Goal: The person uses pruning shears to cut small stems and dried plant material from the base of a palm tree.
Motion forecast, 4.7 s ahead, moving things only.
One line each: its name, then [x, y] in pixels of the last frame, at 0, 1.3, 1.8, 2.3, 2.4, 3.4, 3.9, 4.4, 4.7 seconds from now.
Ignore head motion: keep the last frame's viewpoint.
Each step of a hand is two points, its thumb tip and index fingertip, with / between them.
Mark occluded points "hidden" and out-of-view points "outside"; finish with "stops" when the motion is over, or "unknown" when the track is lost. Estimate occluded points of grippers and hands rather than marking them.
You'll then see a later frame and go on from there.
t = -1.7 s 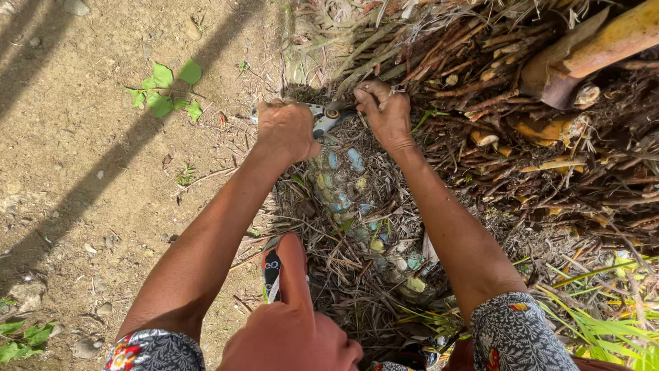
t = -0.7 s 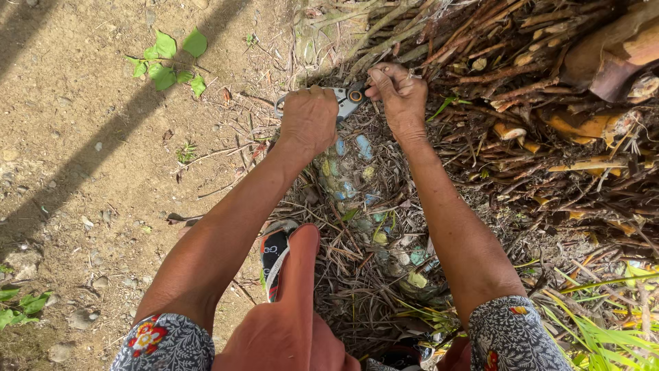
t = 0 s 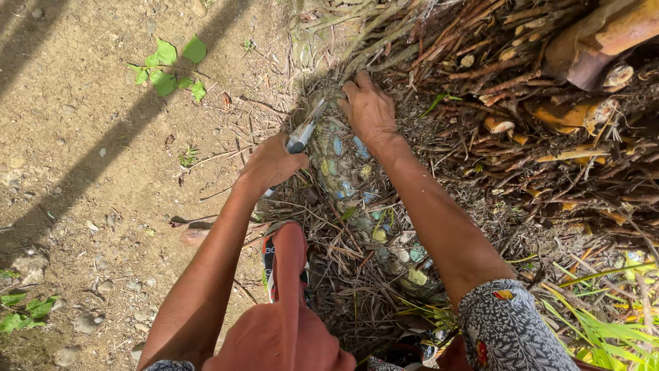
silver pruning shears: [301, 135] [357, 141] [287, 126] [281, 127] [278, 131] [329, 151] [327, 159] [344, 194] [348, 174]
left hand: [303, 161]/[288, 153] [364, 141]/[370, 154] [296, 130]/[309, 134] [292, 140]/[301, 141] [292, 150]/[303, 150] [341, 170]/[337, 167] [339, 179]/[333, 177] [343, 198]/[349, 208] [347, 183]/[355, 193]
right hand: [343, 102]/[351, 86] [367, 100]/[371, 97] [373, 180]/[373, 177] [337, 213]/[337, 196] [353, 179]/[360, 169] [377, 155]/[382, 156] [373, 128]/[378, 139] [404, 116]/[402, 134] [390, 185]/[384, 182]

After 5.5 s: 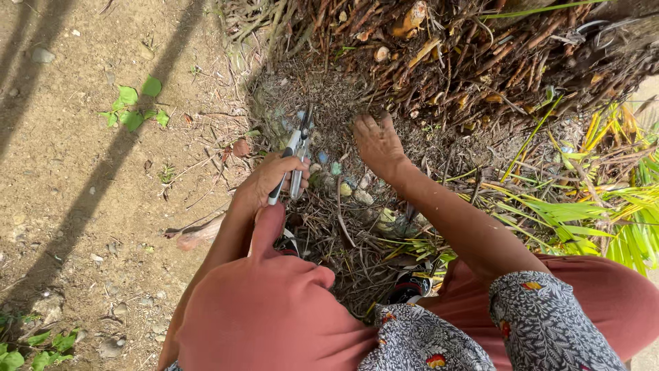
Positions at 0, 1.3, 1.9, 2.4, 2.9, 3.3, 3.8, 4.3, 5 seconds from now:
silver pruning shears: [299, 147] [282, 145] [275, 145] [254, 146] [275, 54] outside [328, 19] outside outside
left hand: [302, 165]/[307, 165] [291, 164]/[292, 166] [285, 162]/[287, 162] [267, 158]/[265, 159] [284, 114]/[245, 109] [316, 46]/[266, 37] [339, 75]/[311, 75] outside [369, 38]/[353, 46]
right hand: [365, 150]/[349, 126] [346, 114]/[343, 86] [347, 117]/[346, 98] [324, 127]/[342, 127] [293, 21]/outside outside outside outside outside

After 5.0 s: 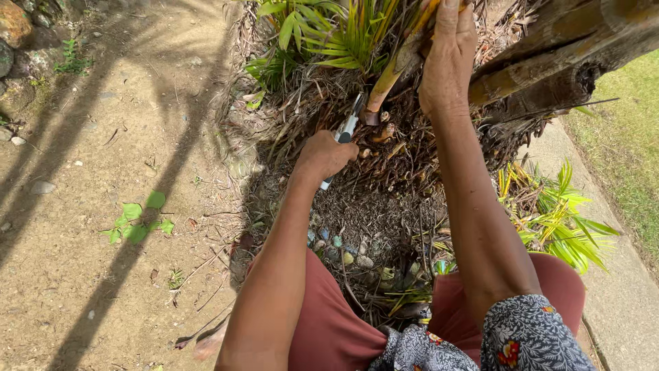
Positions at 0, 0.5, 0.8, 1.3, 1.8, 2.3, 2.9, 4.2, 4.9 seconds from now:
silver pruning shears: [346, 129] [354, 180] [349, 175] [355, 169] [375, 154] [370, 147] [369, 152] [363, 153] [350, 157]
slender yellow palm stem: [397, 64] [397, 64] [397, 64] [397, 64] [375, 51] [369, 58] [372, 63] [382, 66] [374, 69]
left hand: [352, 156]/[339, 161] [342, 206]/[334, 206] [343, 211]/[326, 195] [368, 185]/[361, 193] [367, 164]/[398, 165] [358, 171]/[397, 152] [370, 173]/[395, 161] [349, 167]/[384, 168] [330, 171]/[369, 177]
right hand: [452, 6]/outside [418, 66]/[422, 48] [405, 51]/[406, 25] [412, 55]/[426, 30] [367, 70]/[367, 48] [368, 68]/[364, 67] [374, 72]/[365, 58] [381, 68]/[376, 59] [371, 71]/[375, 80]

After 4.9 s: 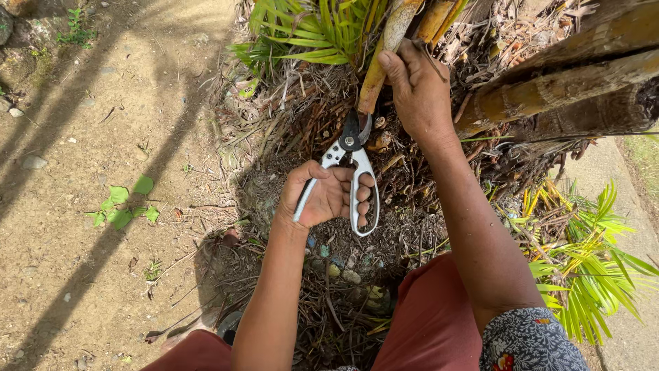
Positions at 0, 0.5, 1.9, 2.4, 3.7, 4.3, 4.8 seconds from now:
silver pruning shears: [348, 157] [345, 154] [398, 148] [394, 150] [394, 147] [392, 150] [382, 152]
left hand: [322, 170]/[368, 182] [322, 167]/[370, 177] [396, 171]/[420, 155] [383, 174]/[416, 160] [385, 166]/[411, 162] [391, 170]/[405, 172] [380, 166]/[394, 174]
right hand: [383, 56]/[390, 68] [382, 52]/[388, 38] [383, 54]/[389, 42] [390, 42]/[398, 28] [386, 43]/[394, 41] [388, 49]/[393, 33] [393, 43]/[398, 39]

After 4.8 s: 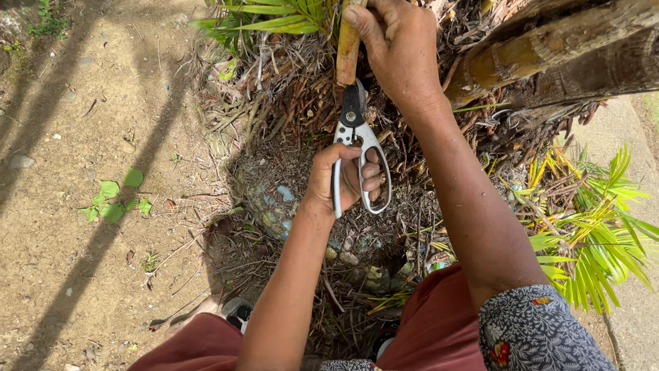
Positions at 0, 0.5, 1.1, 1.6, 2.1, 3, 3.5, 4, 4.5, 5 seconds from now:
silver pruning shears: [354, 136] [371, 156] [292, 105] [293, 96] [298, 103] [290, 102] [298, 106] [303, 116] [299, 109] [308, 119]
slender yellow palm stem: [350, 31] [359, 27] [348, 29] [349, 29] [345, 34] [352, 41] [351, 45] [357, 58] [351, 59] [364, 66]
left hand: [353, 152]/[369, 159] [375, 171]/[397, 170] [287, 150]/[258, 119] [270, 133]/[251, 107] [285, 143]/[258, 112] [277, 130]/[255, 109] [281, 140]/[255, 107] [283, 134]/[267, 119] [277, 128]/[273, 114] [299, 140]/[287, 130]
right hand: [351, 13]/[358, 8] [355, 18]/outside [344, 7]/outside [345, 14]/outside [344, 14]/outside [353, 27]/outside [355, 35]/[355, 7] [357, 47]/[361, 49] [353, 38]/[356, 39] [344, 25]/[367, 16]

